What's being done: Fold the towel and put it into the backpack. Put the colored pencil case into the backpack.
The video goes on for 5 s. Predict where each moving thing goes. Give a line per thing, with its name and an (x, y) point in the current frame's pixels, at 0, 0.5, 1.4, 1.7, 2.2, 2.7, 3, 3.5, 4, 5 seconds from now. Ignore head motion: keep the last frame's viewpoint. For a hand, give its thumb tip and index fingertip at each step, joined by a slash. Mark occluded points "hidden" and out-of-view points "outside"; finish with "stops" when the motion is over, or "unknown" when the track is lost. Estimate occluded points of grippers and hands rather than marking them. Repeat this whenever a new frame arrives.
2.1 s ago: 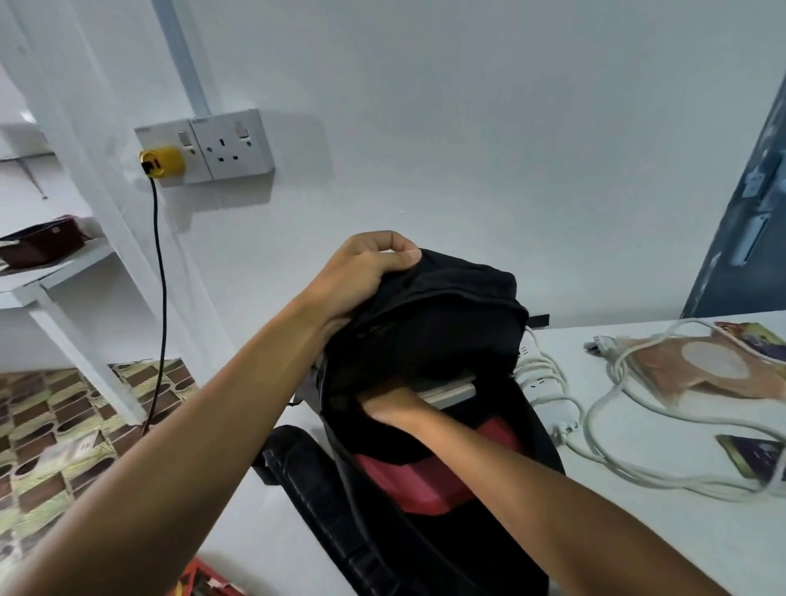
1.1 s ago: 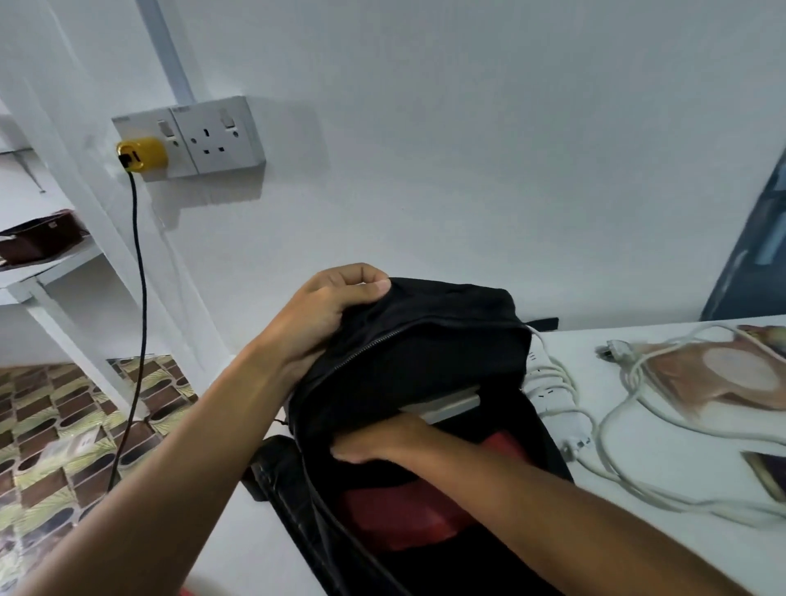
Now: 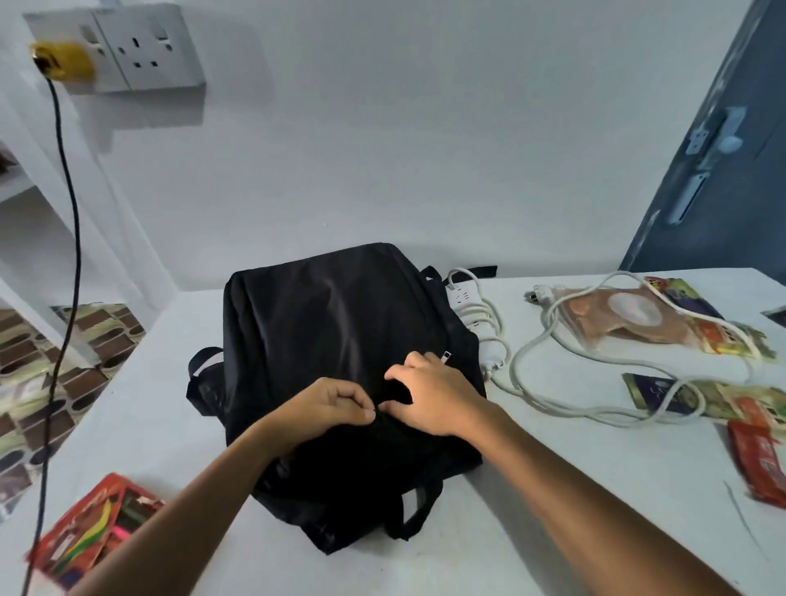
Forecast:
red colored pencil box: (98, 531) (98, 531) (115, 550) (116, 548) (126, 529) (142, 522) (118, 491) (194, 465) (209, 428) (226, 430)
left hand: (377, 418)/(376, 419) (384, 440)/(384, 428) (87, 584)/(83, 548) outside/(100, 505) (141, 548)/(120, 493) (130, 523)/(77, 494) (116, 499)/(110, 485) (191, 496)/(137, 414) (203, 447)/(165, 382) (197, 436)/(196, 383)
right hand: (380, 400)/(385, 373) (401, 415)/(398, 409) (171, 495)/(156, 492) (152, 506)/(161, 498) (157, 493)/(157, 479) (187, 486)/(170, 457) (110, 463)/(143, 410) (214, 385)/(207, 404) (235, 387)/(228, 382) (234, 387)/(238, 366)

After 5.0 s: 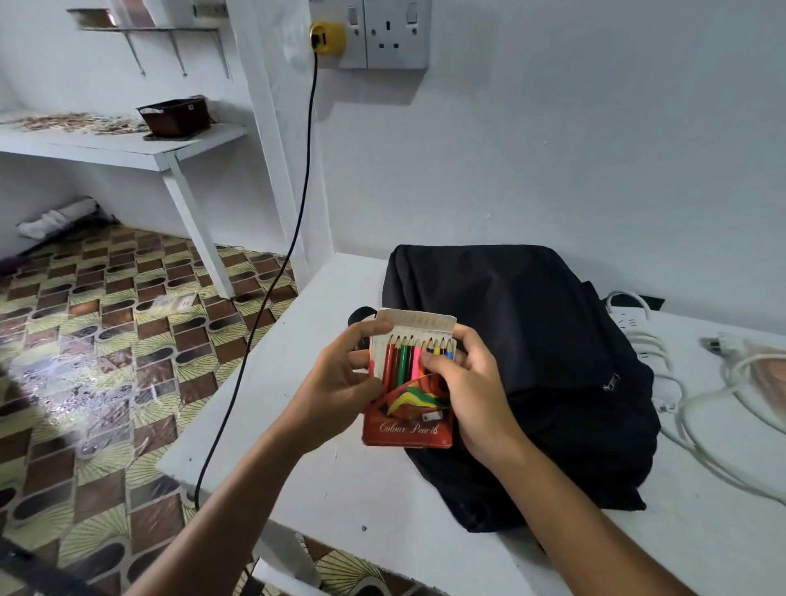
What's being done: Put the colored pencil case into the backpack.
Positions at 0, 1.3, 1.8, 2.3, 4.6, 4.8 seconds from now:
black backpack: (522, 375) (522, 375) (522, 375) (509, 373) (518, 314) (528, 335)
red colored pencil box: (411, 381) (428, 407) (599, 324) (607, 417) hidden hidden
left hand: (383, 378)/(393, 333) (436, 353)/(451, 303) (527, 382)/(522, 371) (533, 337)/(546, 342) (583, 160)/(594, 165) (568, 195)/(572, 197)
right hand: (422, 346)/(427, 328) (450, 381)/(439, 362) (631, 334)/(629, 323) (646, 406)/(621, 387) (503, 288)/(498, 300) (525, 347)/(511, 339)

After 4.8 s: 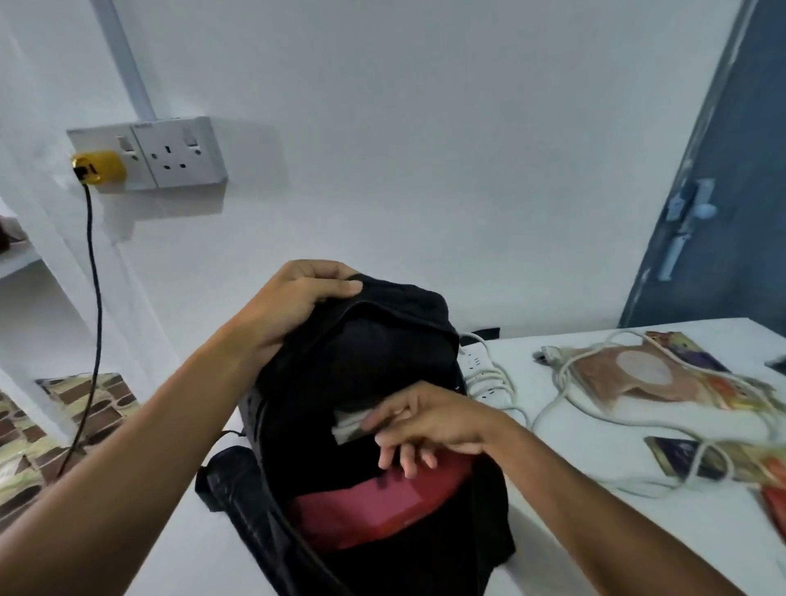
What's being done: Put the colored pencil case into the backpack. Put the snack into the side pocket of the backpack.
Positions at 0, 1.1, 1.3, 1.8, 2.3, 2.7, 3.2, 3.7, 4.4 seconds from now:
black backpack: (368, 436) (424, 436) (424, 436) (424, 436) (424, 436) (424, 436) (424, 436) (424, 436) (390, 477)
red snack packet: (776, 510) (776, 510) (776, 510) (776, 510) (776, 510) outside (783, 534) (574, 436) (466, 455)
left hand: (363, 294)/(369, 294) (547, 501)/(509, 428) (524, 498)/(510, 432) (530, 500)/(518, 431) (522, 490)/(513, 427) (517, 472)/(497, 432) (533, 478)/(503, 432) (404, 499)/(385, 468) (382, 481)/(369, 469)
right hand: (377, 440)/(364, 435) (654, 428)/(641, 406) (648, 449)/(638, 426) (651, 442)/(635, 435) (676, 433)/(677, 429) outside/(768, 484) (772, 512)/(763, 497) (570, 429)/(584, 417) (471, 439)/(488, 434)

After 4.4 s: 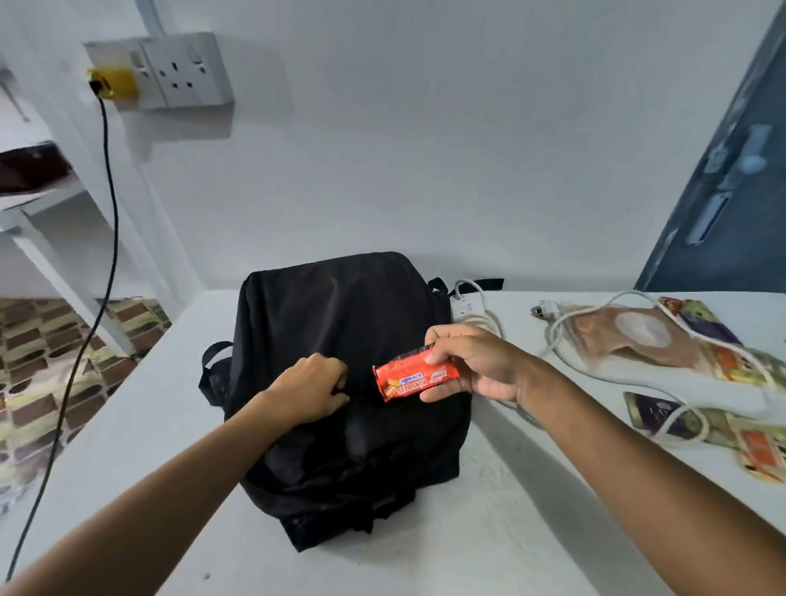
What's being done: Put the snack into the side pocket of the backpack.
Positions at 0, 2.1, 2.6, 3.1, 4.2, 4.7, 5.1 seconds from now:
black backpack: (348, 387) (318, 373) (330, 376) (333, 377) stops
purple and yellow layer cake packet: (673, 418) (673, 418) (673, 418) (673, 418) (540, 332) (435, 391) (427, 398)
left hand: (349, 395)/(340, 385) (325, 264)/(322, 273) (343, 271)/(340, 281) (363, 348)/(357, 358) (362, 364)/(358, 372) stops

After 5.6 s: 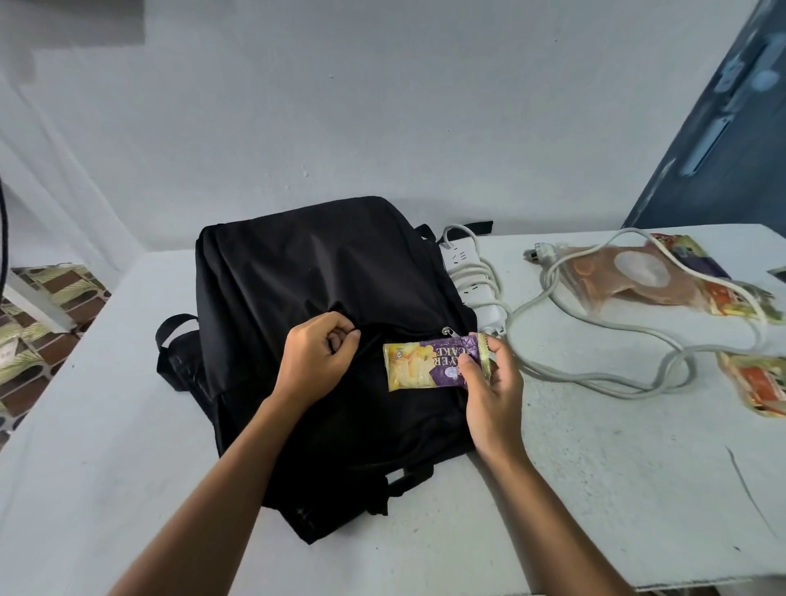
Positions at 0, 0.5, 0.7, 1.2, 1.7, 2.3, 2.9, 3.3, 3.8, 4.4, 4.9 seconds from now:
black backpack: (332, 356) (335, 358) (331, 360) (342, 369) (340, 354) (327, 335) (322, 340) (327, 357) (343, 369) (332, 367) (339, 361)
purple and yellow layer cake packet: (435, 362) (433, 367) (425, 377) (351, 302) hidden hidden hidden hidden hidden hidden hidden
yellow, orange and green snack packet: (757, 382) (757, 382) (757, 382) (757, 382) (757, 382) (757, 382) outside outside (374, 331) hidden hidden
left hand: (353, 332)/(353, 338) (354, 333)/(353, 340) (354, 330)/(353, 339) (338, 229)/(335, 240) (323, 221)/(317, 238) (365, 313)/(365, 325) (366, 337)/(367, 343) (365, 335)/(362, 343) (342, 288)/(343, 296) (322, 226)/(323, 239) (335, 256)/(333, 269)
right hand: (466, 354)/(469, 337) (456, 358)/(460, 348) (439, 363)/(454, 368) (365, 332)/(377, 330) (312, 301)/(326, 292) (540, 292)/(526, 291) (737, 356)/(743, 352) (683, 277)/(696, 267) (384, 332)/(366, 318) (292, 301)/(295, 297) (323, 350)/(321, 340)

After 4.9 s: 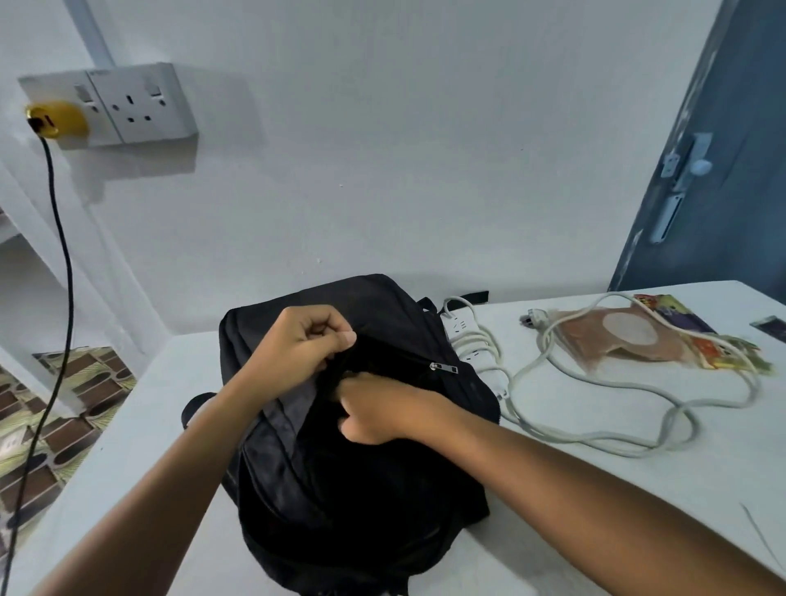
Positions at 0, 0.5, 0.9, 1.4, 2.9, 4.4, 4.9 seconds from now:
black backpack: (356, 430) (354, 425) (356, 422) (357, 422) (423, 415) (445, 393) (444, 391)
yellow, orange and green snack packet: (729, 354) (729, 354) (729, 354) (729, 354) hidden (779, 335) (748, 300)
white power strip with cord: (470, 344) (470, 344) (476, 342) (517, 345) (543, 335) stops
left hand: (350, 335)/(349, 346) (368, 425)/(365, 428) (370, 425)/(370, 427) (367, 424)/(370, 428) (349, 373)/(327, 340) (438, 328)/(444, 328) (434, 331)/(443, 333)
right hand: (340, 420)/(338, 411) (455, 324)/(443, 321) (480, 357)/(482, 336) (521, 347)/(516, 319) (507, 354)/(517, 350) (713, 349)/(705, 338) (704, 291)/(706, 290)

